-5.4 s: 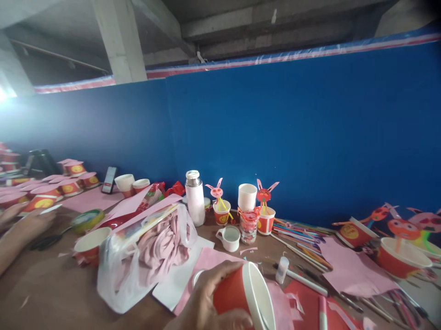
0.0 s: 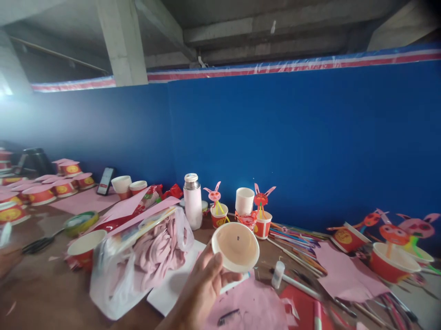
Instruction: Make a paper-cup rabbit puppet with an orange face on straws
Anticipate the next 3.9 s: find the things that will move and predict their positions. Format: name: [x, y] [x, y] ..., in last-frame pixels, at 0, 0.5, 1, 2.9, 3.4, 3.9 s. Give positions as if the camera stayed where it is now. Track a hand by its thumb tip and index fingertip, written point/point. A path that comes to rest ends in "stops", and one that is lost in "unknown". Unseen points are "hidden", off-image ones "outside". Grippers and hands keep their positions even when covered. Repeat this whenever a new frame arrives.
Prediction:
red paper cup with yellow emblem: [235, 249] [268, 284] [277, 321] [246, 284] [247, 285] [244, 278]
left hand: [220, 252]/[230, 234] [252, 289]/[250, 254] [246, 287]/[250, 255] [245, 284]/[240, 255] [249, 286]/[241, 259] [244, 282]/[236, 253]

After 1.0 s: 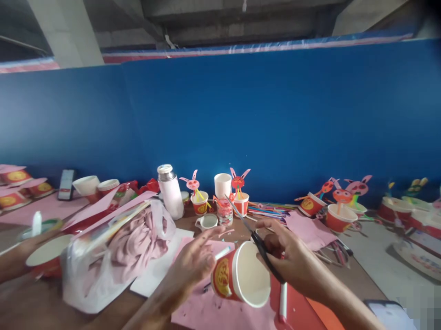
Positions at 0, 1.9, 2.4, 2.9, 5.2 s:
red paper cup with yellow emblem: [241, 274] [218, 253] [221, 254] [218, 248] [212, 235]
black-handled scissors: [256, 240] hidden hidden hidden [234, 257]
left hand: [213, 253]/[222, 229] [216, 252]/[215, 231] [221, 254]/[216, 235] [217, 252]/[211, 230] [211, 235]/[207, 215]

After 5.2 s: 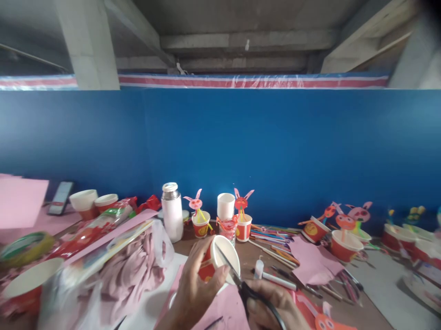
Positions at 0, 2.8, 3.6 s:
red paper cup with yellow emblem: [219, 261] [227, 259] [225, 254]
black-handled scissors: [243, 289] [247, 280] [246, 270]
left hand: [219, 262]/[214, 238] [226, 262]/[221, 235] [224, 257]/[221, 229]
right hand: [240, 299]/[230, 296] [261, 299]/[243, 274] [259, 285]/[245, 273]

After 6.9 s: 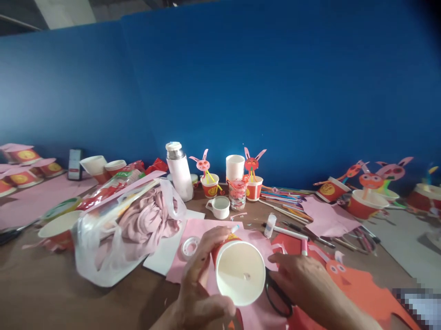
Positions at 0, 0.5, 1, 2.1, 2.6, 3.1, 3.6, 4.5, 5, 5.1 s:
red paper cup with yellow emblem: [239, 270] [247, 273] hidden [250, 265] [255, 269] [258, 277] [257, 261] [256, 257] [256, 259] [254, 266]
black-handled scissors: [274, 290] [261, 273] [271, 280] stops
left hand: [231, 317]/[223, 238] [243, 286]/[237, 241] unknown
right hand: [279, 272]/[271, 273] [255, 298]/[255, 262] [266, 285]/[259, 264] [252, 285]/[251, 256] [259, 289]/[263, 250] [257, 305]/[258, 254] [258, 293]/[255, 256] [257, 284]/[258, 245] [260, 278]/[272, 243] [257, 279]/[269, 245]

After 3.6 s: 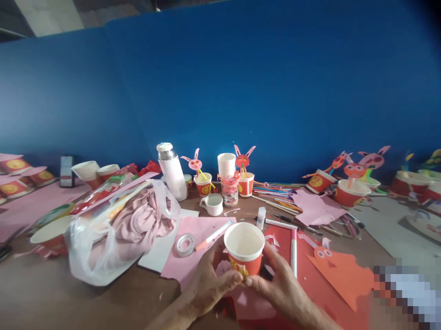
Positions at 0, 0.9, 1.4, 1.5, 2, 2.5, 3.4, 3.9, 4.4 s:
red paper cup with yellow emblem: [244, 249] [244, 247] [243, 248] [241, 255] [235, 256] [228, 261] [199, 241] [198, 237] [193, 230]
black-handled scissors: [261, 269] [261, 269] [261, 269] [261, 269] [261, 269] [261, 269] [261, 269] [256, 260] [252, 255]
white marker with pink cap: [294, 254] [294, 254] [294, 254] [294, 254] [294, 254] [293, 257] [295, 242] stops
left hand: [241, 272]/[236, 234] [239, 259]/[229, 232] [245, 271]/[229, 233] [245, 271]/[230, 236] [238, 274]/[228, 230] [236, 289]/[222, 232] [202, 247]/[197, 226] [207, 245]/[204, 222] [201, 239]/[190, 215]
right hand: [244, 277]/[243, 245] [246, 272]/[246, 236] [249, 266]/[258, 232] [245, 267]/[255, 234] [287, 220]/[281, 215] [289, 245]/[303, 261] [292, 237]/[300, 246] [261, 273]/[264, 268] [257, 257]/[256, 254]

